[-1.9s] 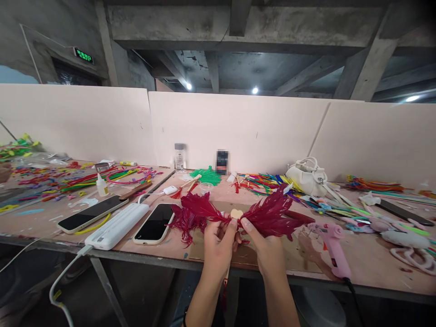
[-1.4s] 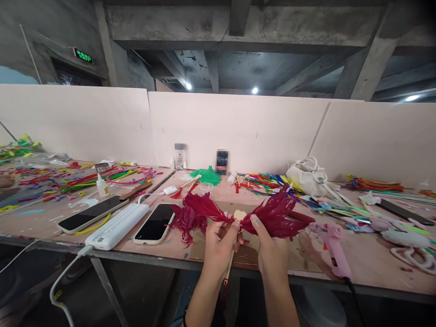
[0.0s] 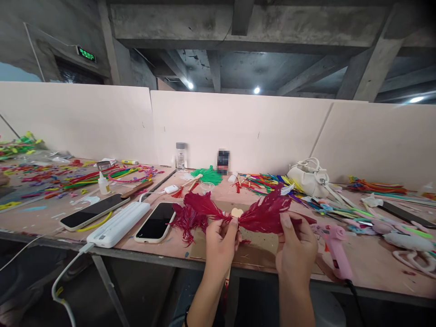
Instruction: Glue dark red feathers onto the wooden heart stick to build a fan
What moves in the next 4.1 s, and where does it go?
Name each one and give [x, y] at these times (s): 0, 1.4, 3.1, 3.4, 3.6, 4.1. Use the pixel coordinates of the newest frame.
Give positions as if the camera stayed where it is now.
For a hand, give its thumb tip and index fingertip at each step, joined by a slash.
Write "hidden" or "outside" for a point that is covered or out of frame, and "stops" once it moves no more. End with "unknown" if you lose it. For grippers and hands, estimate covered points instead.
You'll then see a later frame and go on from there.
wooden heart stick with red feathers and tassel: [237, 217] [239, 219] hidden hidden hidden [257, 218]
left hand: [238, 216]/[236, 225] [243, 219]/[239, 224] [232, 218]/[235, 240] [229, 218]/[233, 218] [228, 219]/[234, 220] [228, 218]/[224, 236]
right hand: [284, 214]/[286, 213] [246, 220]/[246, 224] unknown

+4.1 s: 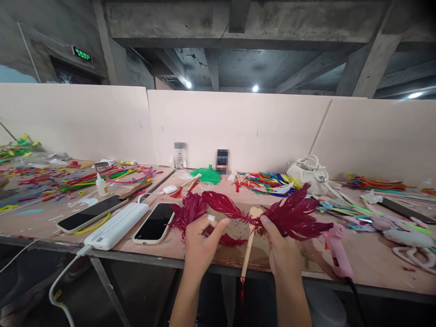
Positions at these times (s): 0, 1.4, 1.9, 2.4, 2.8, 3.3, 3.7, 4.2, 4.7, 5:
wooden heart stick with red feathers and tassel: [256, 217] [249, 215] [253, 216] [253, 216] [244, 210] [270, 218] [266, 216] [259, 211] [254, 212] [248, 213]
dark red feather: [232, 241] [232, 241] [232, 241] [232, 241] [232, 241] [232, 241] [232, 241] [232, 241] [222, 236] [202, 226]
left hand: [227, 218]/[223, 236] [259, 242]/[246, 242] [256, 240]/[247, 243] [257, 239]/[250, 241] [248, 227]/[255, 239] [260, 260]/[256, 273] [259, 263]/[249, 276] [218, 237]/[229, 232] [212, 226]/[219, 234] [196, 218]/[201, 217]
right hand: [262, 217]/[262, 219] [247, 219]/[246, 222] unknown

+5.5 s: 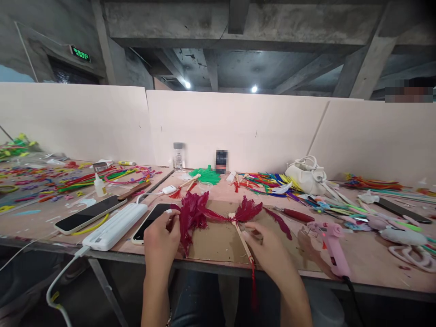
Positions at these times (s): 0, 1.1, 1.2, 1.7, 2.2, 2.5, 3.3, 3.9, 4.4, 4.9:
dark red feather: hidden hidden [189, 205] [212, 197] [228, 198] [199, 198] [150, 193] hidden hidden hidden
dark red feather: hidden hidden hidden hidden [248, 207] [260, 210] [295, 209] [256, 211] [214, 198] [232, 207]
left hand: [177, 217]/[180, 215] [183, 226]/[184, 232] [181, 222]/[183, 227] [209, 224]/[207, 233] [227, 229]/[228, 234] [222, 222]/[215, 230] [169, 215]/[169, 220] [228, 236]/[230, 245] [217, 230]/[215, 237] [226, 241]/[224, 251]
right hand: [245, 231]/[243, 226] [262, 227]/[259, 225] [262, 227]/[259, 225] [242, 230]/[237, 217] [234, 227]/[231, 219] [242, 221]/[242, 215] [273, 214]/[277, 211] [248, 223]/[250, 211] [208, 227]/[205, 214] [232, 221]/[229, 221]

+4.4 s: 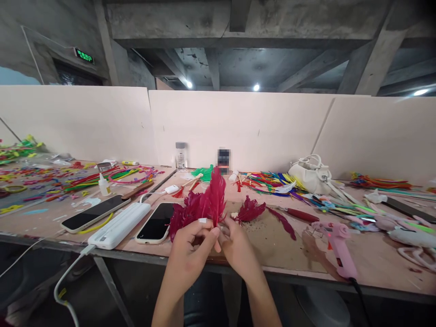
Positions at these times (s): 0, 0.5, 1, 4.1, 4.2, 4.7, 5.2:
wooden heart stick with red feathers and tassel: [237, 217] [237, 217] [237, 217] [236, 228] [233, 227] [229, 222] [225, 219]
dark red feather: [217, 197] [234, 207] [262, 216] hidden [267, 219] [265, 212] [270, 216]
left hand: [220, 229]/[218, 236] [229, 240]/[227, 250] [243, 265]/[242, 265] [238, 227]/[232, 249] [237, 225]/[232, 247] [232, 219]/[230, 237] [229, 215]/[227, 235]
right hand: [211, 226]/[207, 213] [235, 220]/[232, 220] [256, 221]/[258, 222] unknown

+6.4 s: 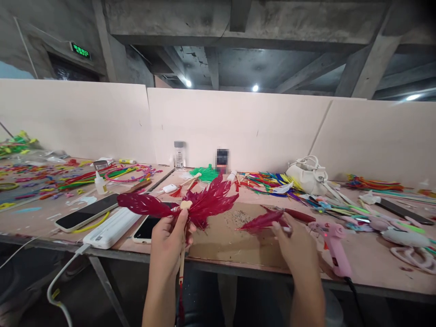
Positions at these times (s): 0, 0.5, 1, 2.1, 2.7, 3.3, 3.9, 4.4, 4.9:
wooden heart stick with red feathers and tassel: [186, 209] [192, 209] [191, 211] hidden [221, 229] [208, 221] [217, 222] [225, 225] [226, 226]
dark red feather: [262, 222] [260, 229] [259, 231] [259, 231] hidden hidden hidden hidden hidden
dark red feather: [281, 220] [281, 220] [267, 215] hidden [215, 206] [228, 199] [250, 208] [269, 219] [273, 221]
right hand: [278, 221]/[278, 215] [278, 232]/[275, 233] [276, 217]/[273, 208] [242, 208]/[239, 215] [235, 225]/[240, 239] [278, 185]/[275, 183] [252, 214]/[251, 209] [276, 211]/[277, 210] [256, 217]/[256, 220]

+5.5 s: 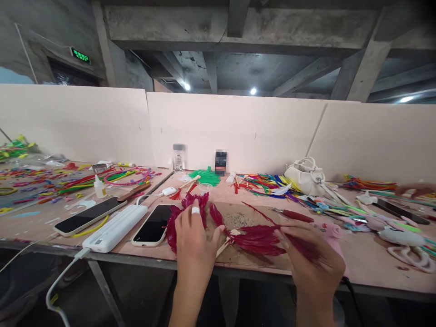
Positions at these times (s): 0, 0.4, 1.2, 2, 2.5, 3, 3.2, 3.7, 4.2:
dark red feather: [300, 243] [235, 283] [258, 243] [259, 243] [260, 242] [259, 242] [259, 241] [261, 242] [268, 240]
left hand: [220, 224]/[207, 207] [233, 226]/[229, 221] [243, 247]/[249, 253] [240, 244]/[246, 260] [241, 246]/[248, 258] [241, 245]/[248, 248] [242, 242]/[249, 251] [245, 245]/[249, 261] [243, 246]/[249, 259]
right hand: [279, 231]/[282, 231] [241, 252]/[236, 268] [252, 239]/[247, 240] [252, 237]/[246, 238] [250, 238]/[246, 242] [250, 236]/[244, 236] [249, 236]/[245, 238] [251, 235]/[248, 239] [258, 233]/[254, 233]

